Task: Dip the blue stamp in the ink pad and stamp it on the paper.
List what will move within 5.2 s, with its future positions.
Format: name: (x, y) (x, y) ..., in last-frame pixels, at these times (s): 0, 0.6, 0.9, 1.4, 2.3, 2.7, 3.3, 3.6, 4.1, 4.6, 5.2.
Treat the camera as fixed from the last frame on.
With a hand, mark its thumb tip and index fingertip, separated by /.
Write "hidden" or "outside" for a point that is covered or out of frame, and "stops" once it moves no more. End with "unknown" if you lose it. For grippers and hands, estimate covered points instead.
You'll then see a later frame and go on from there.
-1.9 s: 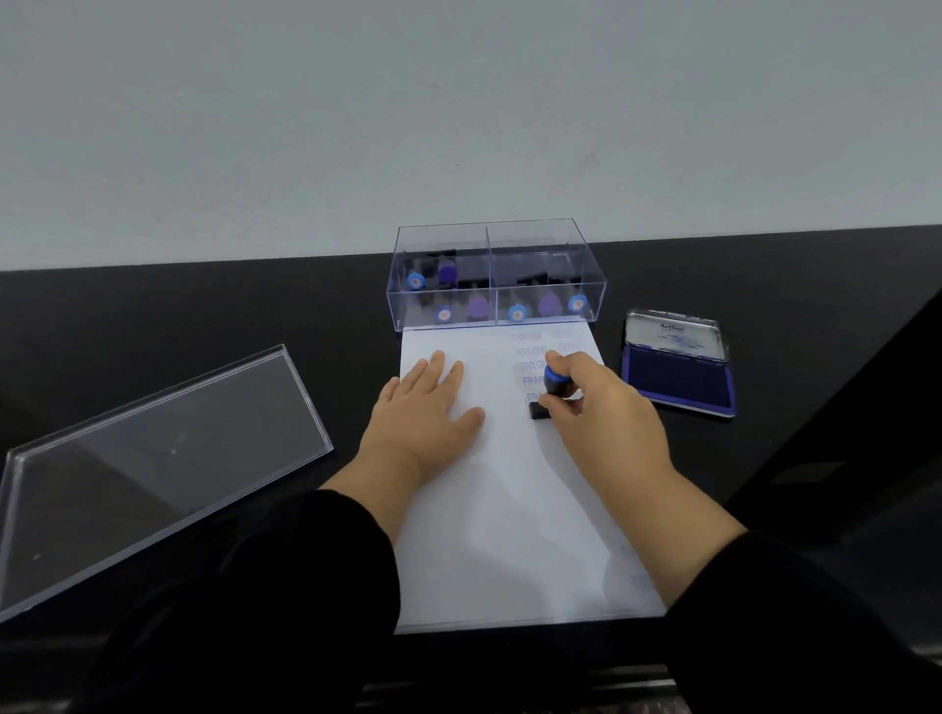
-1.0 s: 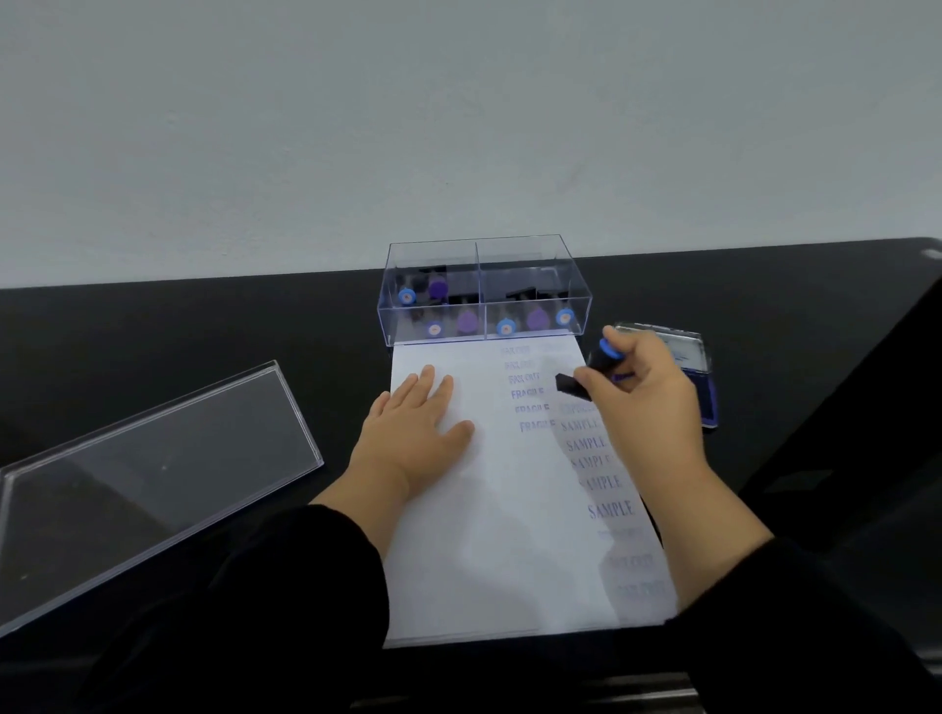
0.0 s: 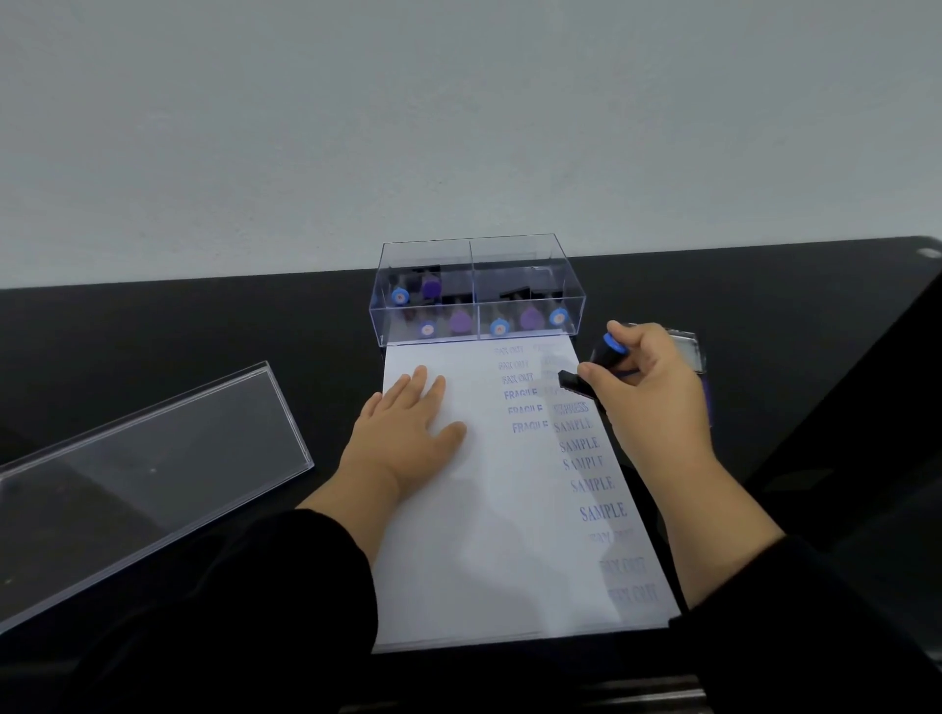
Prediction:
blue-topped stamp: (603, 359) (600, 362) (625, 354) (659, 365) (673, 395) (676, 401) (586, 389) (545, 408) (539, 420) (540, 420) (588, 388)
left hand: (457, 414)/(440, 368) (458, 415)/(441, 369) (455, 415)/(438, 368) (457, 415)/(441, 368) (460, 439)/(443, 391) stops
right hand: (582, 361)/(603, 322) (580, 364)/(598, 327) (604, 358)/(618, 324) (653, 369)/(657, 340) (668, 400)/(668, 369) (671, 404)/(673, 376) (570, 393)/(576, 369) (535, 416)/(531, 381) (528, 425)/(525, 389) (530, 427)/(525, 390) (569, 395)/(578, 364)

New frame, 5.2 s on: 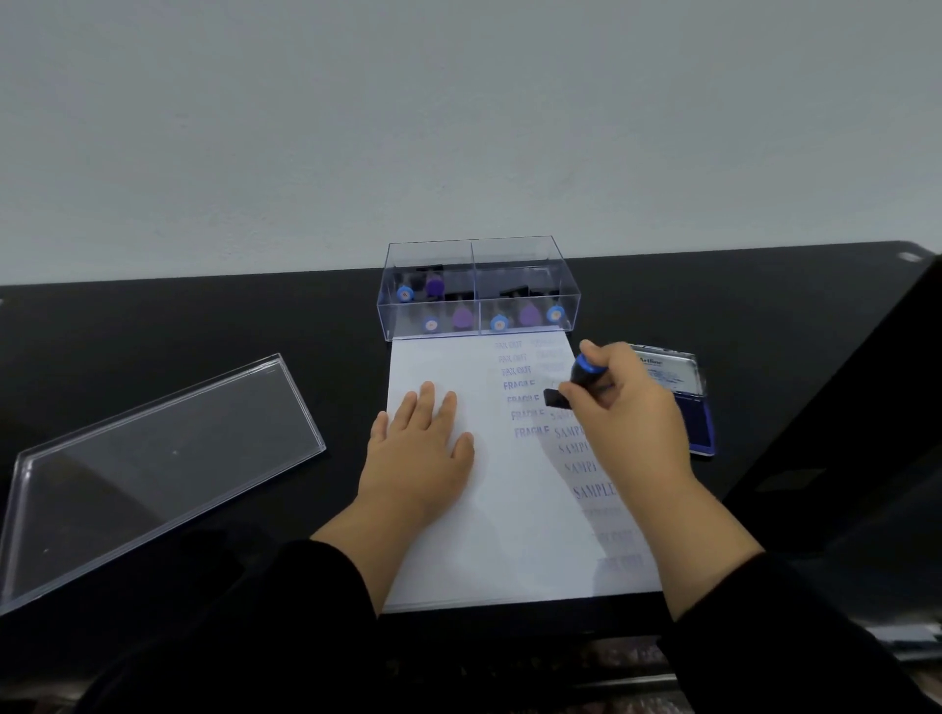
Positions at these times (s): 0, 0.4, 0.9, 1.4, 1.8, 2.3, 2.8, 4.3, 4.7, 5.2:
blue-topped stamp: (581, 377) (597, 375) (596, 378) (594, 378) (596, 379) (660, 373) (660, 392) (551, 422) (545, 422) (543, 427)
right hand: (564, 383)/(572, 354) (581, 378)/(594, 349) (578, 380)/(591, 345) (574, 381)/(587, 345) (575, 381)/(589, 347) (650, 377)/(655, 347) (654, 397)/(657, 371) (541, 431)/(538, 394) (535, 431)/(530, 394) (536, 438)/(529, 401)

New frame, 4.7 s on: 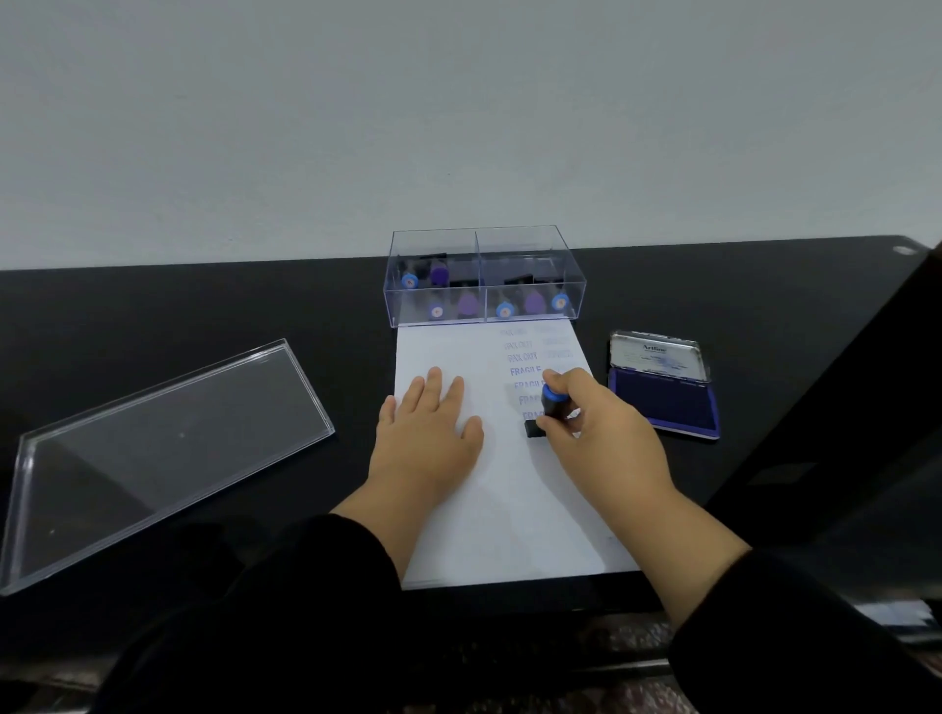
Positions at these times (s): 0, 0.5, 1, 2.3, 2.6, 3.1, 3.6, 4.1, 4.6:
blue-topped stamp: (553, 405) (551, 410) (553, 410) (599, 383) (597, 383) (597, 383) (614, 373) (698, 366) (686, 379)
right hand: (544, 414)/(538, 377) (545, 421)/(537, 384) (544, 420)/(539, 383) (582, 391)/(591, 357) (581, 391)/(590, 357) (582, 390)/(588, 355) (598, 383)/(607, 352) (681, 378)/(691, 349) (678, 390)/(683, 356)

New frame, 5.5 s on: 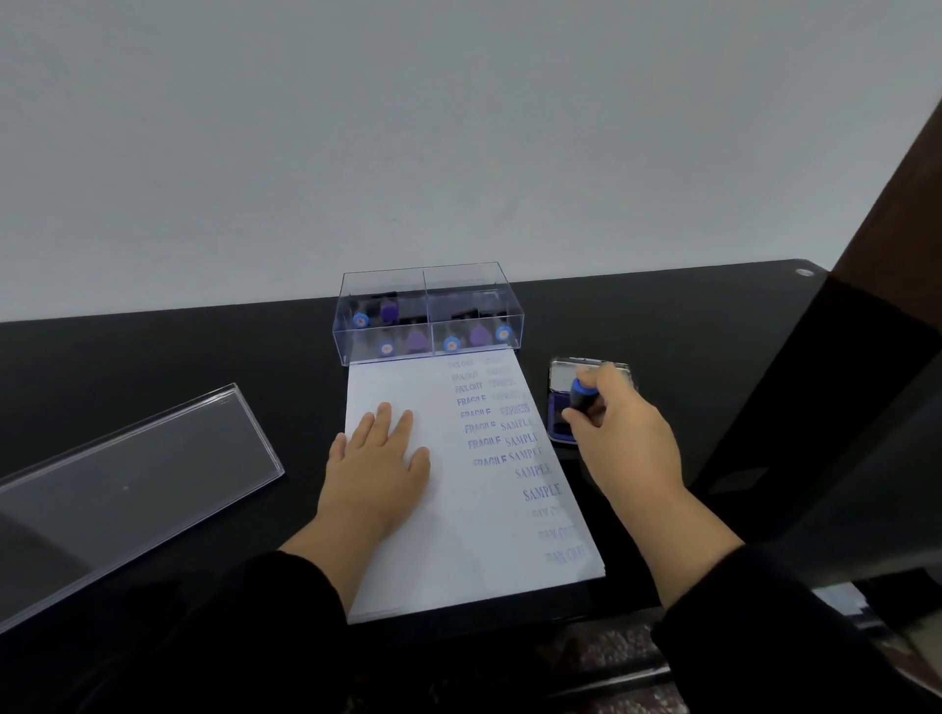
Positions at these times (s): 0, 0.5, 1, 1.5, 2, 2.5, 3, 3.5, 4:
blue-topped stamp: (580, 400) (514, 442) (496, 453) (497, 456) (528, 425) (541, 421) (540, 421) (547, 414) (598, 387)
right hand: (574, 408)/(574, 381) (506, 450)/(502, 418) (488, 465)/(480, 434) (489, 465)/(481, 431) (514, 436)/(518, 406) (524, 430)/(531, 396) (524, 429)/(530, 393) (532, 426)/(538, 391) (586, 396)/(591, 370)

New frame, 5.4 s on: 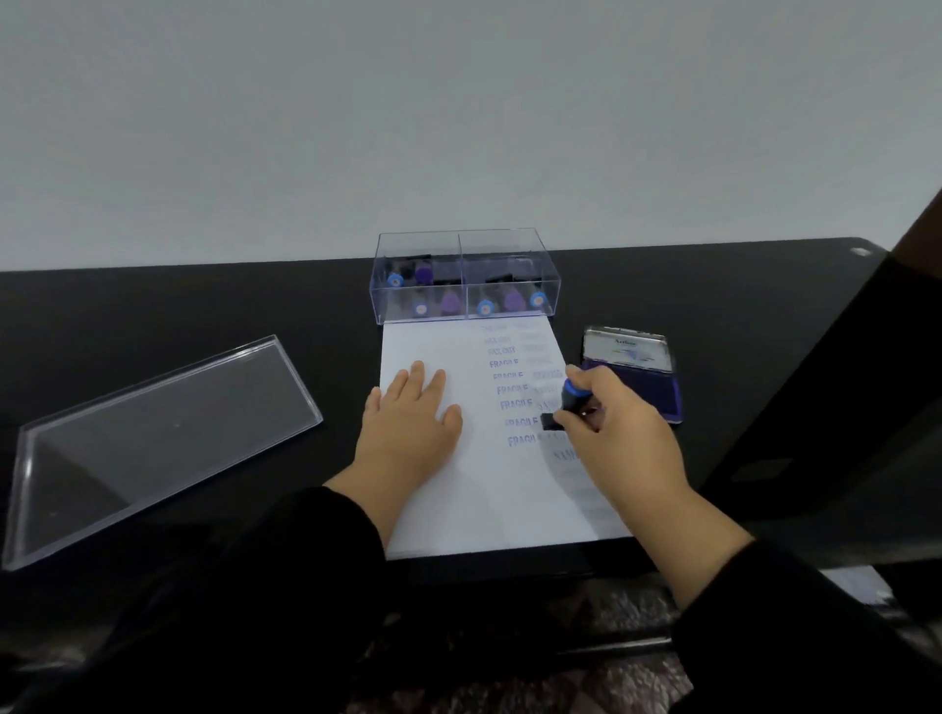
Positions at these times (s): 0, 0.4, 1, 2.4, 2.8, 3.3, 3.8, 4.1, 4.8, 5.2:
blue-topped stamp: (571, 400) (538, 433) (534, 438) (536, 436) (538, 435) (598, 389) (593, 389) (594, 381) (570, 297) (533, 211)
left hand: (449, 400)/(437, 362) (448, 401)/(437, 362) (448, 400)/(437, 362) (450, 399)/(437, 362) (450, 399)/(437, 362) (446, 400)/(435, 364) (446, 401)/(436, 364) (446, 401)/(435, 364) (441, 359)/(431, 332) (435, 263)/(426, 233)
right hand: (562, 410)/(564, 375) (526, 445)/(522, 408) (528, 447)/(520, 408) (526, 447)/(518, 413) (527, 443)/(524, 413) (571, 395)/(593, 361) (567, 393)/(586, 351) (567, 387)/(589, 349) (546, 299)/(571, 278) (524, 226)/(525, 205)

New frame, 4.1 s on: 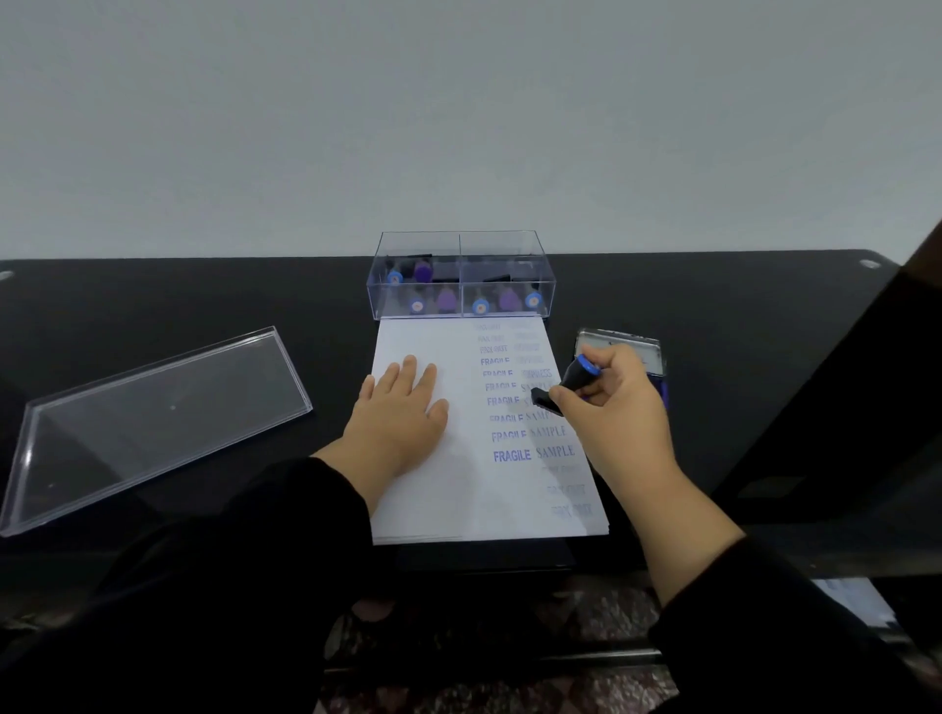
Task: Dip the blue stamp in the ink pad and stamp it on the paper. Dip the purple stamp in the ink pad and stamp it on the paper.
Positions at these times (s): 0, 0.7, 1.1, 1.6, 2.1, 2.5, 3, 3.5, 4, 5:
blue-topped stamp: (575, 377) (554, 293) (524, 210) (483, 223) (473, 241) (473, 259) (474, 266) stops
purple-topped stamp: (424, 271) (424, 271) (424, 271) (424, 271) (424, 271) (424, 271) (424, 271) (424, 271) (424, 271) (425, 227)
left hand: (435, 395)/(428, 358) (431, 353)/(424, 327) (431, 260)/(425, 230) (430, 267)/(425, 243) (431, 265)/(428, 240) (432, 267)/(428, 240) (433, 267)/(429, 240) (428, 267)/(416, 242) (412, 268)/(395, 241) (401, 265)/(389, 238)
right hand: (551, 383)/(574, 347) (533, 296)/(558, 276) (518, 225)/(519, 205) (489, 224)/(478, 219) (471, 243)/(467, 238) (470, 258)/(465, 257) (467, 259)/(465, 263) (464, 240)/(469, 249) (412, 244)/(404, 252) (424, 218)/(419, 227)

